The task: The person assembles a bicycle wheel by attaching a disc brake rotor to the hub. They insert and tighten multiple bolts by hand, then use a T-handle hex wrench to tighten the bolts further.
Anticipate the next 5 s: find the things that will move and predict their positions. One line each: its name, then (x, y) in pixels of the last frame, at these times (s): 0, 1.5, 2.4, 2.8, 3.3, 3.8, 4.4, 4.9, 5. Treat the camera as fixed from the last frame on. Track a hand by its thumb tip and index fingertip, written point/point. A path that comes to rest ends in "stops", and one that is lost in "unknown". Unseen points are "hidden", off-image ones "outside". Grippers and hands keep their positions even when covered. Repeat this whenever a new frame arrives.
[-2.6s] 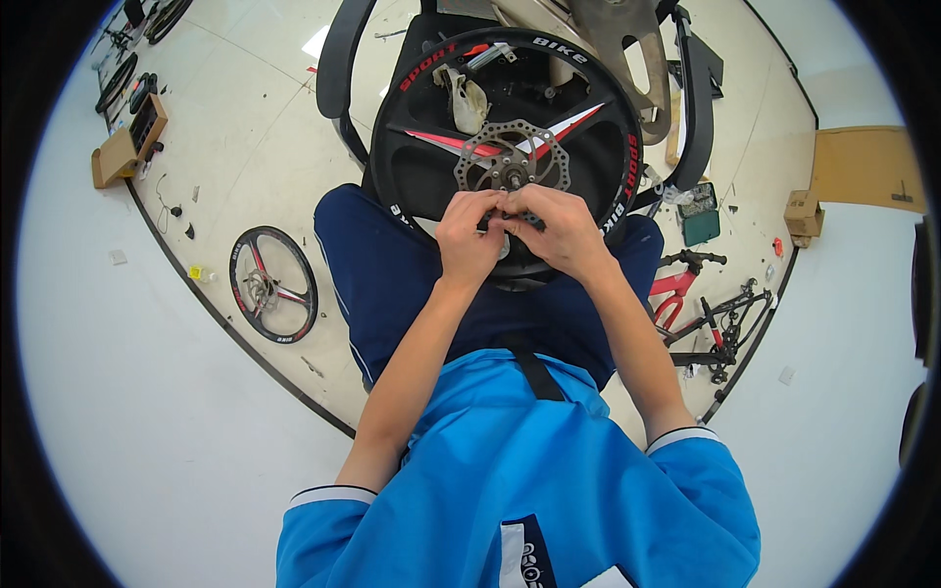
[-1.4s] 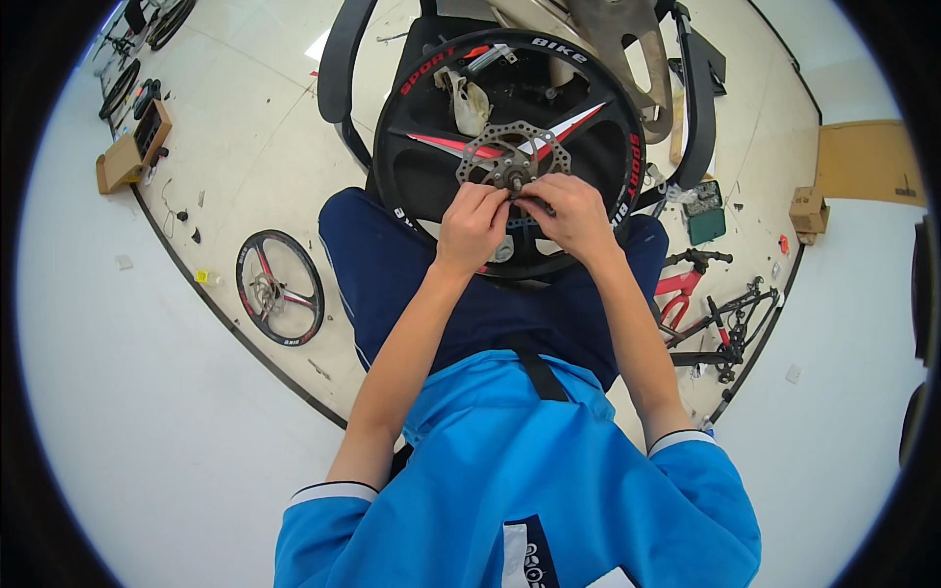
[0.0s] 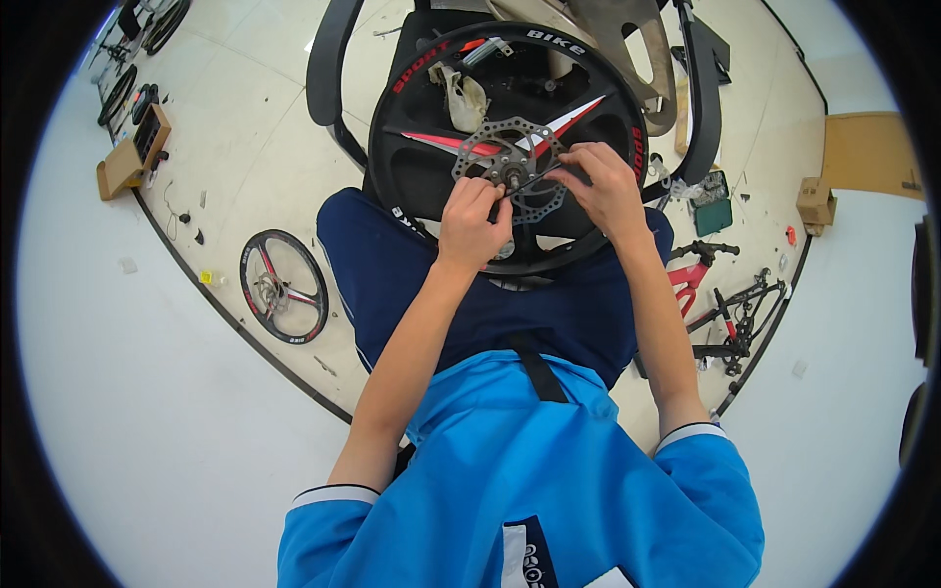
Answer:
small black hex wrench: (535, 179) (539, 174) (546, 188) (552, 182) (547, 161) (537, 158) (533, 156) (537, 159) (544, 160)
left hand: (503, 198)/(501, 193) (517, 198)/(515, 194) (516, 204)/(514, 203) (526, 197)/(525, 190) (531, 185)/(526, 179) stops
right hand: (552, 175)/(566, 157) (558, 174)/(566, 150) (563, 185)/(574, 167) (572, 180)/(583, 155) (565, 154)/(568, 129) (557, 150)/(548, 126) (530, 140)/(520, 121) (545, 152)/(550, 119) (547, 159)/(555, 120)

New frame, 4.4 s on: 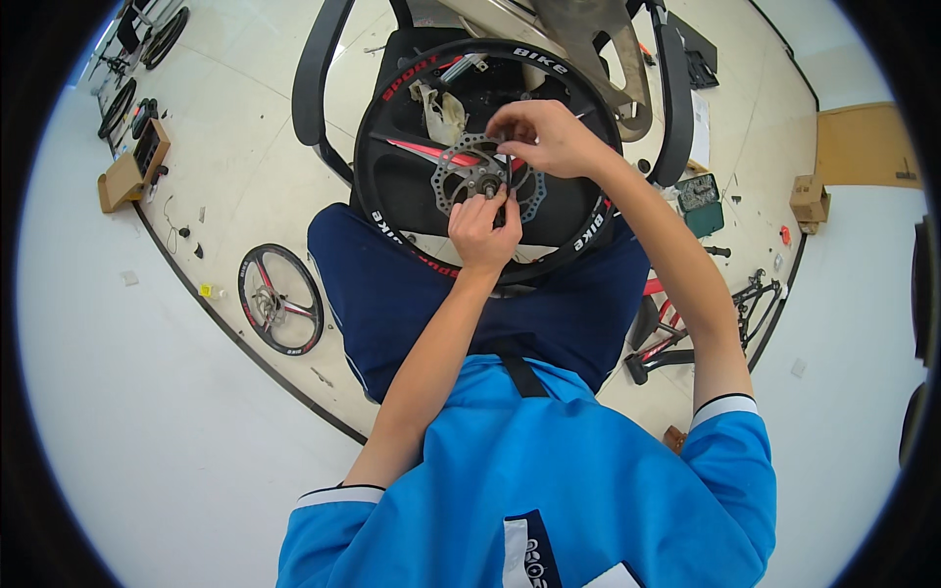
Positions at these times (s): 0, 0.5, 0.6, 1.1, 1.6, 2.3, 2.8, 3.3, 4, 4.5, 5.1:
small black hex wrench: (509, 166) (513, 170) (520, 170) (529, 186) (530, 181) (524, 160) (522, 154) (513, 140) (491, 153) (501, 163) (511, 164)
right hand: (506, 151)/(496, 133) (521, 161)/(525, 130) (523, 169)/(529, 130) (534, 186)/(556, 156) (535, 179)/(552, 148) (524, 158)/(540, 130) (524, 156)/(531, 123) (516, 149)/(510, 112) (494, 152)/(477, 126) (512, 164)/(485, 109) (522, 177)/(507, 121)

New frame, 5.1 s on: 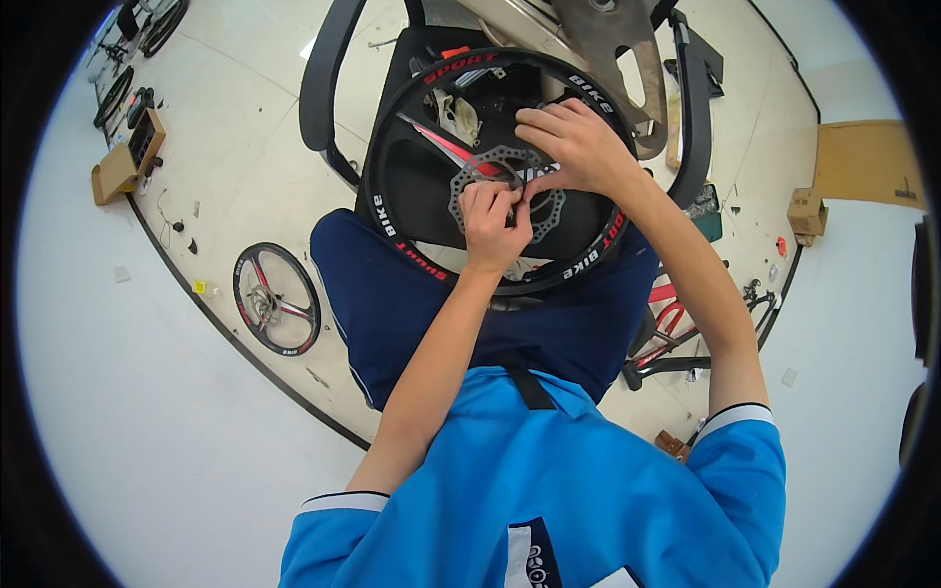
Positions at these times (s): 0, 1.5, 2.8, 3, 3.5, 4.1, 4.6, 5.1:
small black hex wrench: (525, 176) (490, 163) (486, 170) (502, 175) (515, 173) (512, 164) (485, 165) (471, 171)
left hand: (524, 197)/(516, 199) (500, 190)/(490, 186) (508, 186)/(498, 190) (507, 189)/(498, 195) (514, 196)/(505, 198) (534, 192)/(525, 196) (492, 199)/(483, 194) (496, 197)/(486, 201)
right hand: (535, 190)/(523, 132) (477, 147)/(476, 141) (479, 146)/(471, 122) (514, 171)/(474, 120) (528, 178)/(521, 131) (497, 143)/(491, 132) (484, 151)/(476, 134) (462, 156)/(450, 145)

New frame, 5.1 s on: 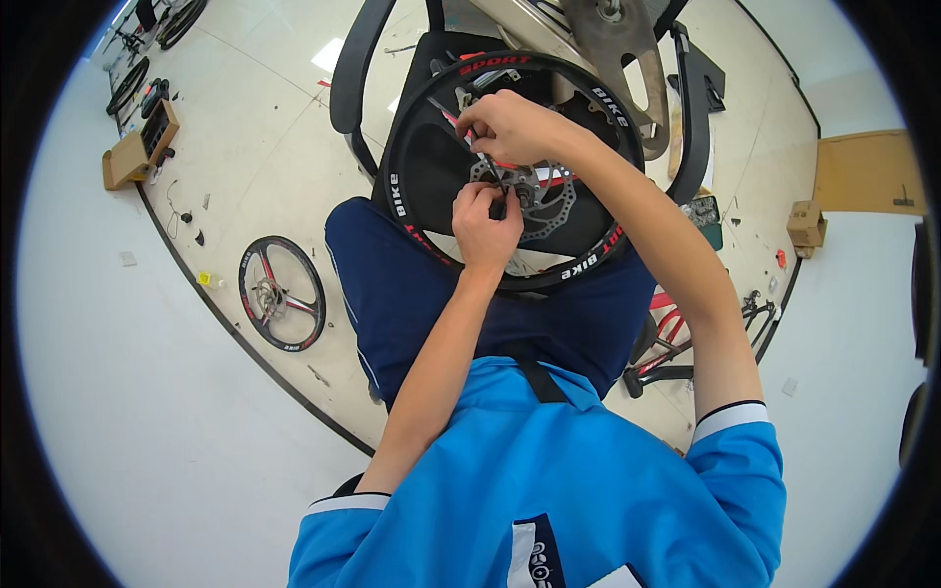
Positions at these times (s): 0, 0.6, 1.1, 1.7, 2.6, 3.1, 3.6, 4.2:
small black hex wrench: (488, 163) (503, 163) (509, 170) (520, 175) (525, 156) (507, 143) (507, 154) (499, 185)
left hand: (510, 190)/(500, 193) (511, 192)/(503, 194) (512, 198)/(505, 197) (512, 196)/(507, 195) (527, 252)/(537, 214) (493, 218)/(488, 202) (504, 202)/(499, 188) (505, 219)/(503, 206)
right hand: (481, 148)/(470, 138) (512, 154)/(498, 122) (520, 177)/(513, 133) (526, 179)/(529, 134) (515, 149)/(516, 120) (510, 126)/(506, 108) (505, 122)/(496, 131) (493, 140)/(486, 152)

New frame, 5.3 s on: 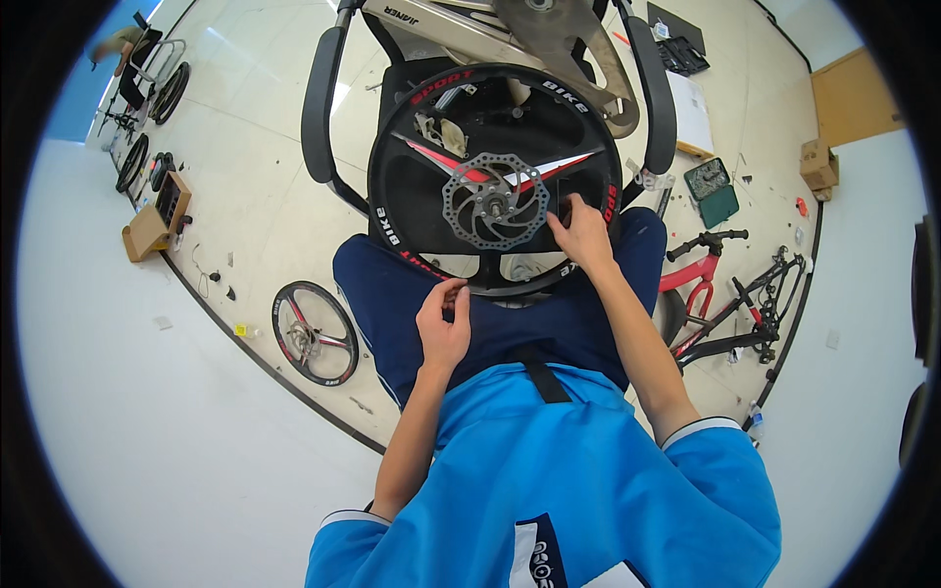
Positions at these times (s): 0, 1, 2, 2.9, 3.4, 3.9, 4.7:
small black hex wrench: (559, 215) (530, 230) (525, 223) (515, 232) (521, 226) (512, 200) (512, 208)
left hand: (463, 289)/(462, 281) (458, 238)/(489, 237) (509, 220)/(509, 209) (504, 218)/(510, 207) (512, 219)/(512, 206) (513, 218)/(512, 205) (503, 199)/(504, 188)
right hand: (550, 216)/(565, 210) (537, 229)/(541, 229) (535, 225)/(539, 224) (519, 232)/(515, 245) (522, 231)/(520, 244) (534, 203)/(541, 201) (513, 215)/(509, 212)

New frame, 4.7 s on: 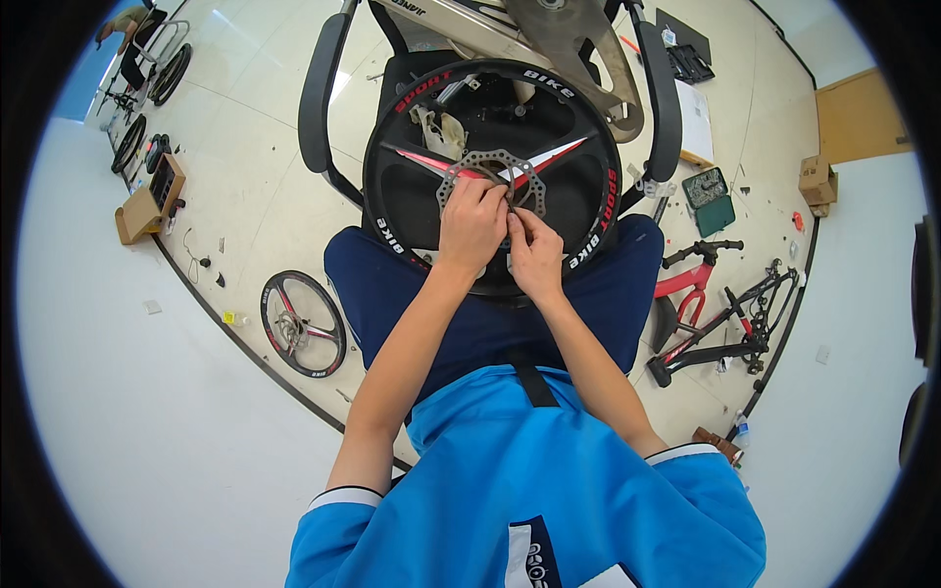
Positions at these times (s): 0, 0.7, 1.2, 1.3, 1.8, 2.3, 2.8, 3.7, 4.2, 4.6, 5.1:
small black hex wrench: (510, 209) (510, 210) (511, 212) (509, 211) (511, 213) (511, 213) (508, 201) (513, 202) (512, 186) (508, 187) (497, 183)
left hand: (501, 200)/(503, 188) (498, 201)/(498, 195) (502, 200)/(504, 192) (503, 202)/(504, 192) (499, 201)/(500, 192) (498, 202)/(500, 192) (496, 196)/(496, 184) (498, 197)/(497, 181) (502, 187)/(486, 167) (505, 189)/(461, 151) (504, 193)/(464, 158)
right hand: (511, 216)/(507, 212) (512, 219)/(503, 225) (507, 220)/(502, 233) (507, 220)/(503, 234) (508, 219)/(498, 230) (510, 217)/(503, 232) (508, 209)/(504, 222) (516, 210)/(513, 225) (512, 194)/(531, 212) (505, 186)/(533, 210) (491, 184)/(529, 171)

